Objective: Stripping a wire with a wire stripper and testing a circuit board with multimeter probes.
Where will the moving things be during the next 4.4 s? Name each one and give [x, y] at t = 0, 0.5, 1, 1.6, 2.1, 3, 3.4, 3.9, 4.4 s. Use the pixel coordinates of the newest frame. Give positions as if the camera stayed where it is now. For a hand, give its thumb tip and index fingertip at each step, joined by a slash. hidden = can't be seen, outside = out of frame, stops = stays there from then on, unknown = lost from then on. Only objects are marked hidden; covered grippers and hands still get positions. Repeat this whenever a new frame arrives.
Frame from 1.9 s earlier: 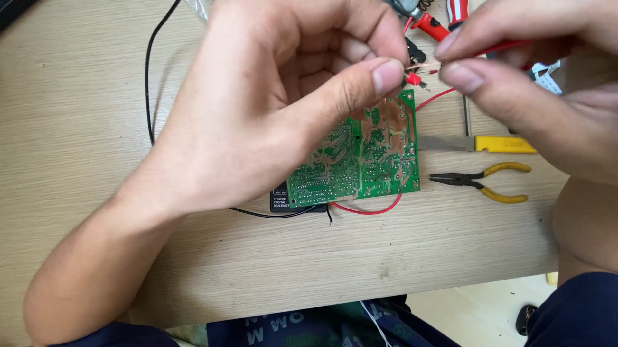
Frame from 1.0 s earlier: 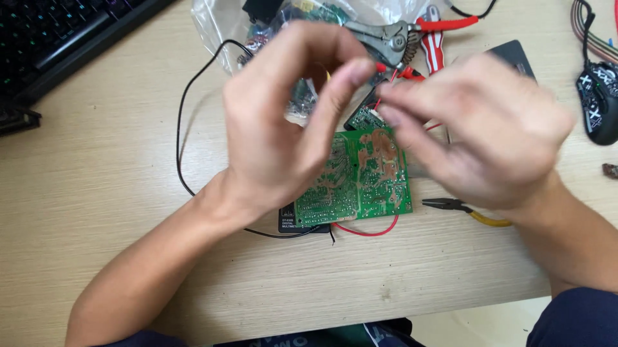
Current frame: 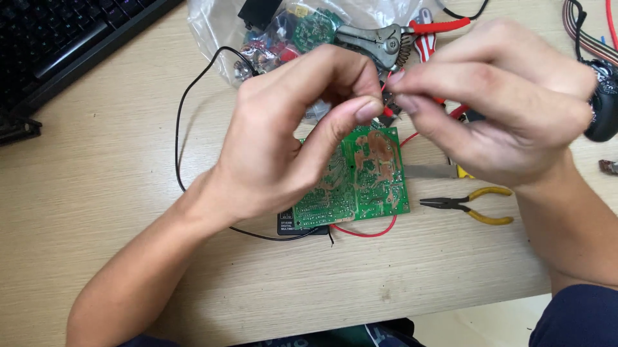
red multimeter lead wire: [460, 111] [437, 102] [416, 95] [406, 126] [433, 92] hidden hidden hidden hidden
small red and metal probe tip: [388, 112] [385, 85] [377, 90] [366, 136] [373, 113] hidden hidden hidden hidden
left hand: [371, 96]/[369, 100] [363, 80]/[359, 83] [363, 94]/[356, 95] [350, 130]/[345, 134] [358, 116]/[349, 129] [270, 180]/[247, 149] [385, 150]/[379, 166] [350, 132]/[344, 132] [369, 149]/[361, 119]
right hand: [398, 88]/[401, 75] [394, 96]/[402, 85] [387, 87]/[402, 79] [382, 134]/[380, 119] [397, 103]/[404, 90] [358, 160]/[354, 147] [377, 161]/[381, 142] [385, 127]/[388, 108] [382, 146]/[382, 130]

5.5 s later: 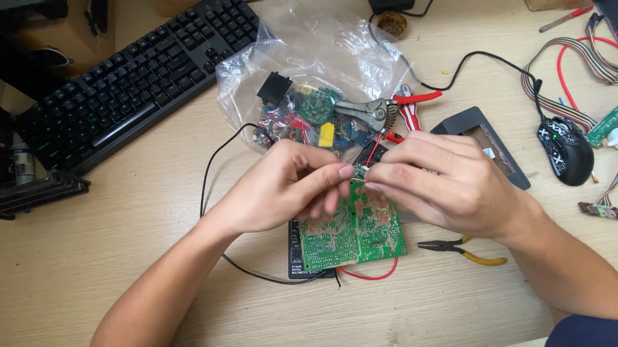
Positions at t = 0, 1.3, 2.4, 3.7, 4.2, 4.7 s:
red multimeter lead wire: [361, 180] [359, 185] [365, 176] [372, 144] stops
left hand: [353, 171]/[343, 204] [347, 154]/[359, 200] [352, 163]/[343, 198] [346, 173]/[345, 189] stops
right hand: [370, 187]/[370, 172] [369, 192]/[371, 178] [372, 190]/[367, 167] [533, 123]/[557, 101] stops

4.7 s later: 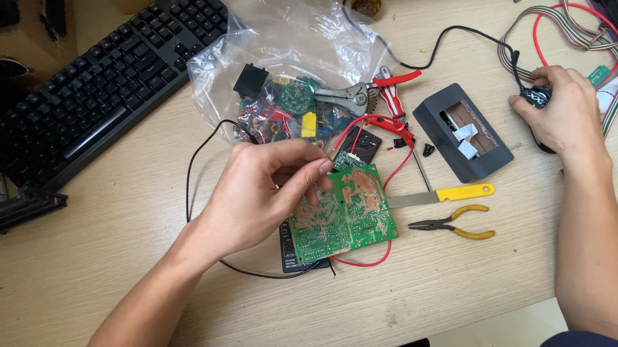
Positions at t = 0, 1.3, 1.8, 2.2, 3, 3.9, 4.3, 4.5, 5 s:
red multimeter lead wire: [347, 132] [345, 130] [346, 139] [336, 169] [334, 165] [335, 179] [388, 161] [404, 154] [343, 166]
left hand: [327, 165]/[327, 181] [328, 166]/[327, 183] [333, 178]/[329, 195] [311, 168]/[309, 174] [316, 151]/[311, 193] [294, 130]/[323, 197] [316, 187]/[323, 184] [333, 197]/[325, 139] [304, 135]/[294, 202]
right hand: [513, 99]/[532, 77] [513, 100]/[530, 79] [444, 130]/[445, 78] [334, 186]/[327, 153] [345, 166]/[343, 153] [359, 190]/[347, 175] [356, 175]/[360, 171] [366, 163]/[367, 163] [354, 170]/[354, 157]

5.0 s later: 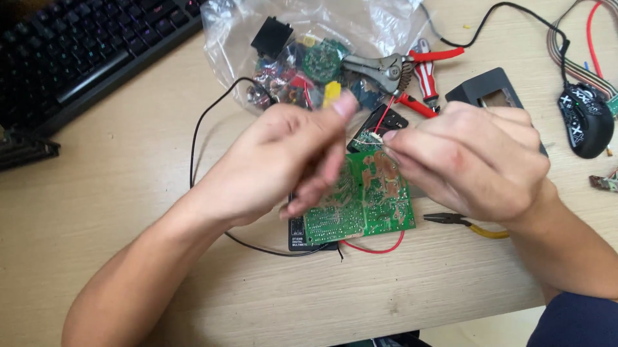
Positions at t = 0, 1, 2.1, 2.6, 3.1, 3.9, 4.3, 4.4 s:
red multimeter lead wire: [380, 144] [389, 145] [445, 113] [433, 117] [463, 112] [436, 108] [445, 95] [444, 96]
small red and metal probe tip: hidden hidden hidden hidden [426, 102] [417, 73] [428, 78] [432, 81]
left hand: [349, 102]/[324, 179] [368, 135]/[346, 181] [242, 149]/[225, 144] [218, 170]/[225, 165] [391, 117]/[400, 114] [389, 93]/[397, 92] [395, 106]/[400, 101] [395, 107]/[400, 102]
right hand: [394, 150]/[395, 136] [398, 145]/[404, 134] [411, 115]/[416, 104] [399, 111]/[406, 109] [415, 111]/[420, 87] [461, 96]/[457, 101] [466, 88]/[464, 96] [462, 88]/[460, 97]

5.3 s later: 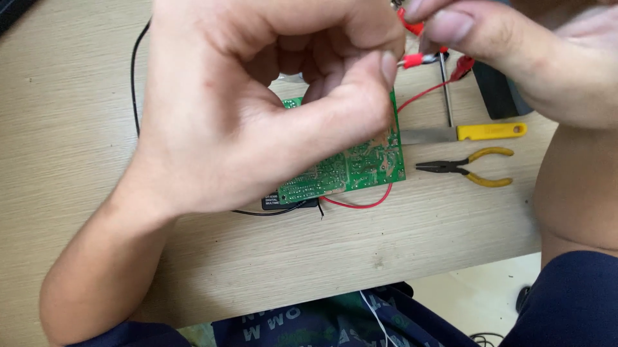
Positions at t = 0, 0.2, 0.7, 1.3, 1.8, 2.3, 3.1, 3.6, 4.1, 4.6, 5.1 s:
red multimeter lead wire: [421, 32] [416, 38] [454, 58] [469, 50] [465, 42] outside outside outside outside outside outside
small red and metal probe tip: [413, 61] [400, 78] outside [393, 23] [380, 37] outside outside outside outside [425, 6] hidden
left hand: [305, 44]/[313, 28] [312, 30]/[319, 14] [306, 38]/[310, 15] [321, 38]/[327, 9] [308, 36]/outside [311, 57]/[310, 11] [383, 43]/outside [385, 3]/outside outside outside outside
right hand: [435, 12]/[415, 14] [435, 21]/[396, 29] [403, 32]/[374, 31] [432, 29]/[412, 24] [430, 5]/outside outside outside/[433, 8] outside outside outside [417, 10]/outside

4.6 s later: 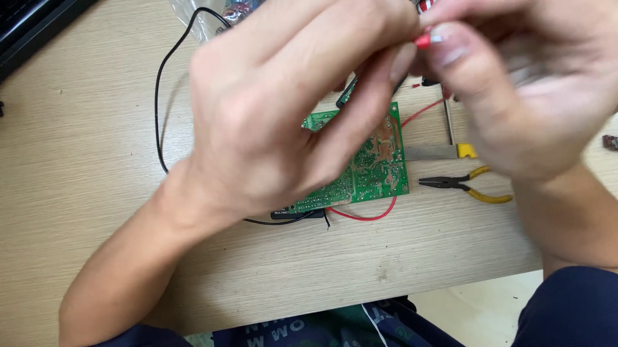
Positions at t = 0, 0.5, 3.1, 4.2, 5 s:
small red and metal probe tip: [424, 40] hidden [362, 36] hidden hidden
red multimeter probe handle: hidden hidden [414, 43] [404, 14] [398, 36]
left hand: [338, 20]/[368, 9] [315, 28]/[341, 19] [205, 88]/[232, 81] [205, 49]/[230, 50] [242, 49]/[259, 51]
right hand: [432, 30]/[429, 21] [418, 41]/[424, 25] [438, 50]/[421, 5] [443, 31]/outside [424, 46]/[398, 10]

